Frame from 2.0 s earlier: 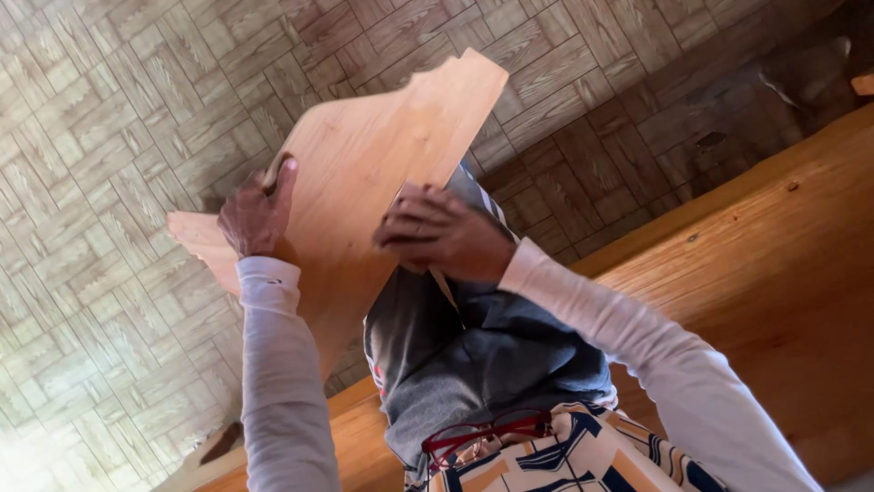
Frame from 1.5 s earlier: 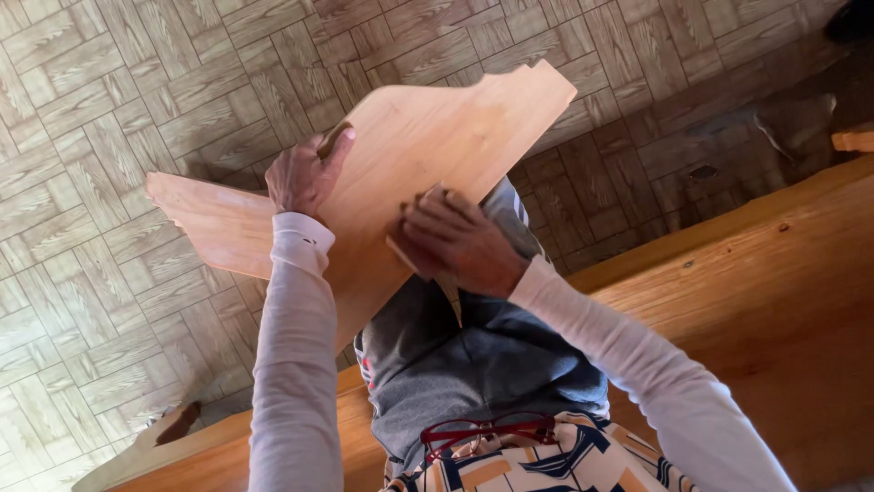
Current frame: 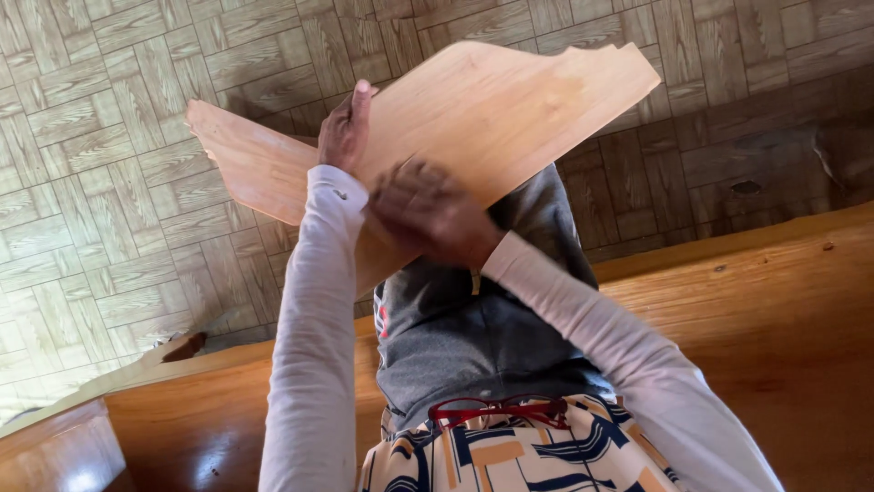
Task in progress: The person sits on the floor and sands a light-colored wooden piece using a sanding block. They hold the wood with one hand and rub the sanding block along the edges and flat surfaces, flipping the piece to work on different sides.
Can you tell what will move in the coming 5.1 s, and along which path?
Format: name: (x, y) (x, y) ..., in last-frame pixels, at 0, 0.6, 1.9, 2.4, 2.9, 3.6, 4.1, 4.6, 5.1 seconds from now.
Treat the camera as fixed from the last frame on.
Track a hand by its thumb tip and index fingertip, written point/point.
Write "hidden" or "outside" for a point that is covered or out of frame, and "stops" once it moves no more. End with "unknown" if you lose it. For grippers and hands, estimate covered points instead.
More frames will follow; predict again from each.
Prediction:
light-colored shaped wooden board: (448, 144) (441, 152) (445, 146) (420, 156) (429, 154) (434, 157) (440, 155) (430, 160) (437, 156)
reddish sanding block: (399, 205) (518, 106) (358, 127) (402, 194) (356, 289) (339, 304) (344, 301) (444, 144) (400, 166)
left hand: (364, 87)/(377, 92) (345, 102)/(357, 109) (293, 238)/(325, 233) (260, 256)/(313, 231) (239, 278)/(317, 234) (237, 262)/(321, 234) (235, 257)/(324, 232) (315, 238)/(329, 230) (313, 243)/(327, 245)
right hand: (395, 219)/(382, 192) (513, 126)/(512, 82) (358, 158)/(337, 121) (405, 230)/(374, 195) (376, 312)/(330, 301) (353, 317)/(314, 310) (357, 313)/(317, 303) (427, 175)/(424, 136) (415, 190)/(380, 170)

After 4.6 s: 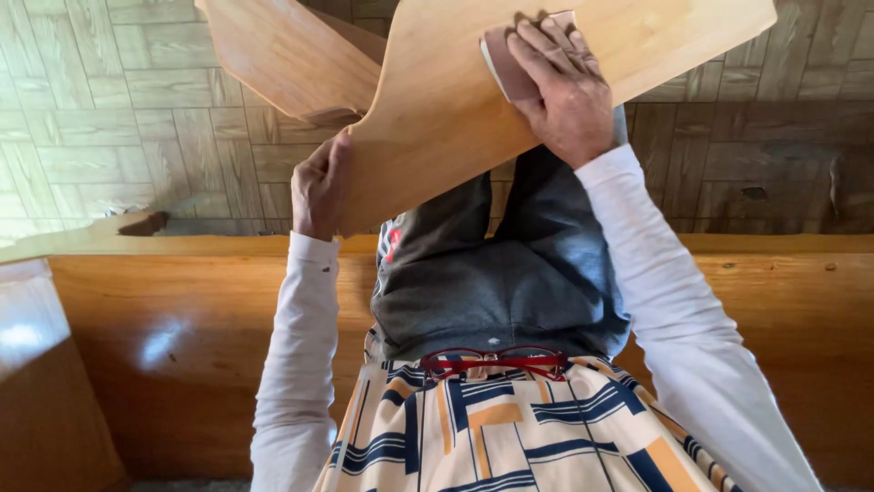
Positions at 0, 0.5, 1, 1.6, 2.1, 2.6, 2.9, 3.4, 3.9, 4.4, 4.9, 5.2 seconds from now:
light-colored shaped wooden board: (498, 75) (501, 73) (517, 65) (517, 67) (504, 76) (494, 64) (495, 78) (506, 67) (515, 63) (514, 84) (504, 73) (503, 79)
reddish sanding block: (526, 59) (458, 73) (497, 86) (598, 50) (722, 41) (473, 177) (726, 33) (536, 78) (473, 109) (731, 22) (501, 48) (706, 26)
left hand: (344, 135)/(357, 131) (338, 141)/(350, 148) (378, 120)/(345, 94) (402, 108)/(369, 77) (409, 99)/(366, 69) (401, 103)/(358, 74) (405, 101)/(366, 74) (396, 99)/(370, 76) (404, 93)/(381, 68) stops
right hand: (492, 92)/(504, 41) (464, 108)/(436, 72) (490, 106)/(487, 59) (576, 81)/(595, 33) (690, 66)/(711, 28) (488, 192)/(462, 158) (691, 53)/(718, 14) (538, 95)/(538, 69) (479, 138)/(467, 93) (696, 33)/outside (486, 61)/(489, 31) (668, 36)/outside

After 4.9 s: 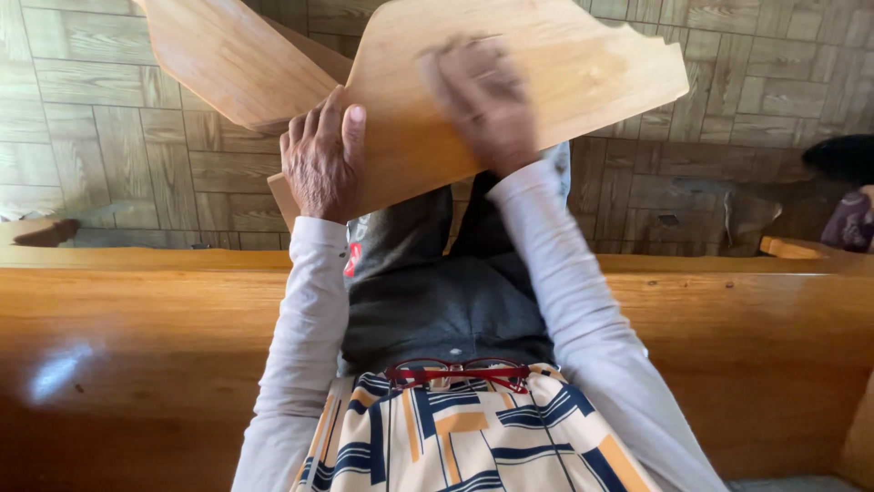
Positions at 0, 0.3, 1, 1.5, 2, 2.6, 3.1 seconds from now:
light-colored shaped wooden board: (464, 98) (464, 104) (467, 100) (473, 101) (472, 94) (471, 93) (479, 112)
reddish sanding block: (462, 75) (633, 73) (516, 13) (527, 22) (487, 115) (543, 100) (645, 103)
right hand: (448, 85)/(451, 58) (602, 79)/(631, 47) (486, 34)/outside (513, 48)/(514, 0) (493, 129)/(486, 88) (529, 122)/(541, 83) (624, 108)/(636, 86)

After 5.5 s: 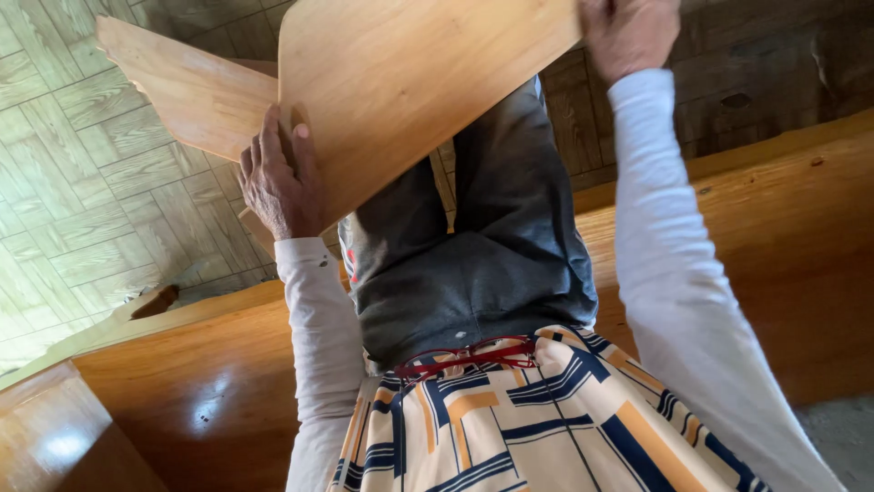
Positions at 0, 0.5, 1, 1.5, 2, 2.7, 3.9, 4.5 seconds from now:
light-colored shaped wooden board: (417, 75) (391, 73) (388, 84) (390, 71) (414, 53) (406, 56) (414, 73) (450, 96)
reddish sanding block: hidden (445, 100) (362, 86) (474, 24) (422, 94) (372, 125) hidden (699, 51)
left hand: (300, 129)/(273, 109) (279, 162)/(262, 150) (198, 189)/(261, 166) (350, 141)/(301, 102) (375, 35)/outside outside/(293, 48) (332, 48)/(294, 40) (404, 136)/(363, 98)
right hand: (567, 8)/(597, 16) (444, 123)/(431, 93) (354, 132)/(339, 88) (468, 61)/(456, 34) (425, 117)/(407, 79) (371, 147)/(351, 115) (595, 48)/(616, 13) (730, 66)/(704, 52)

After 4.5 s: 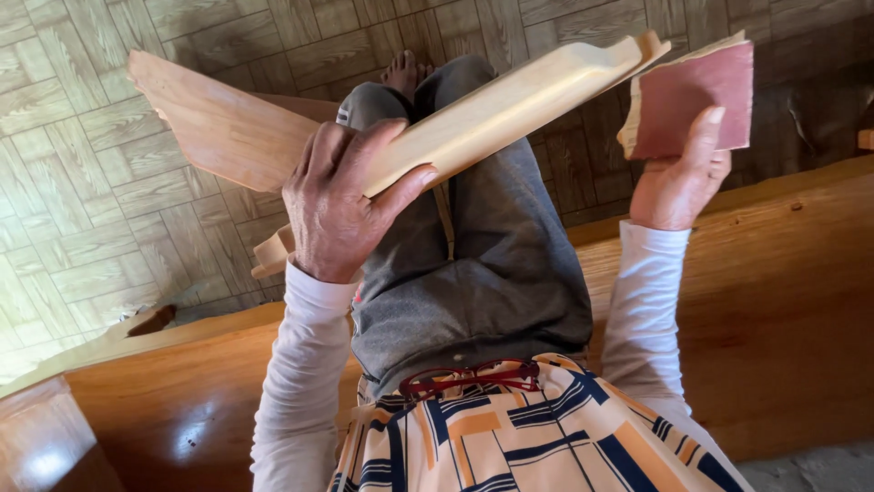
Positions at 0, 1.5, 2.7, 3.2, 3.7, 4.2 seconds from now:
light-colored shaped wooden board: (471, 130) (442, 153) (421, 176) (450, 168) (446, 174) (465, 158)
reddish sanding block: (687, 101) (406, 160) (400, 166) (331, 250) (631, 78) (387, 250)
left hand: (429, 162)/(396, 128) (389, 203)/(356, 182) (399, 216)/(350, 206) (397, 214)/(358, 196) (402, 221)/(366, 201) (392, 225)/(370, 199)
right hand: (715, 115)/(692, 102) (381, 179)/(362, 148) (396, 172)/(370, 142) (344, 255)/(291, 240) (625, 83)/(602, 53) (406, 249)/(353, 239)

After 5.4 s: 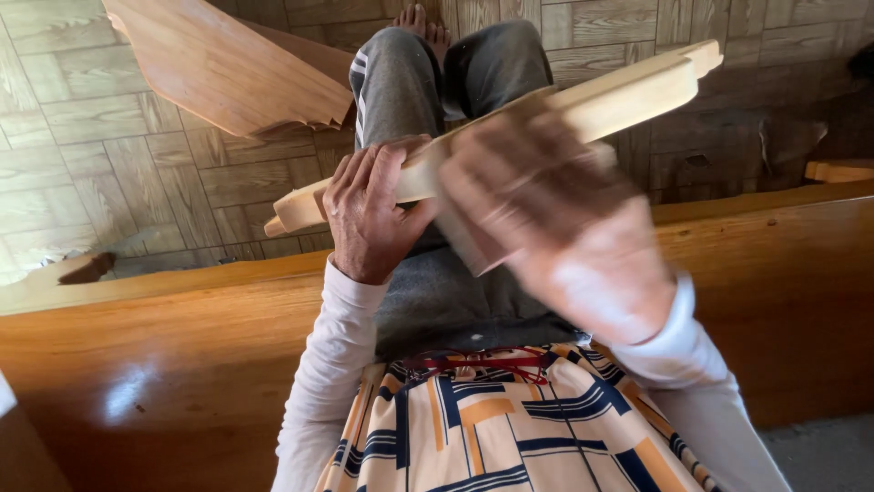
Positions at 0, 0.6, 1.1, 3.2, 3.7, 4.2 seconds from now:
light-colored shaped wooden board: (505, 130) (501, 150) (508, 150) (516, 85) (560, 83) (558, 82)
reddish sanding block: (498, 184) (629, 132) (669, 148) (620, 62) (701, 50) (724, 44)
left hand: (433, 173)/(425, 148) (484, 191)/(453, 154) (485, 191)/(461, 160) (467, 113)/(414, 58) (511, 101)/(500, 51) (505, 107)/(510, 66)
right hand: (504, 185)/(453, 168) (622, 153)/(609, 101) (653, 176)/(637, 123) (606, 79)/(614, 13) (706, 69)/(704, 4) (718, 68)/outside

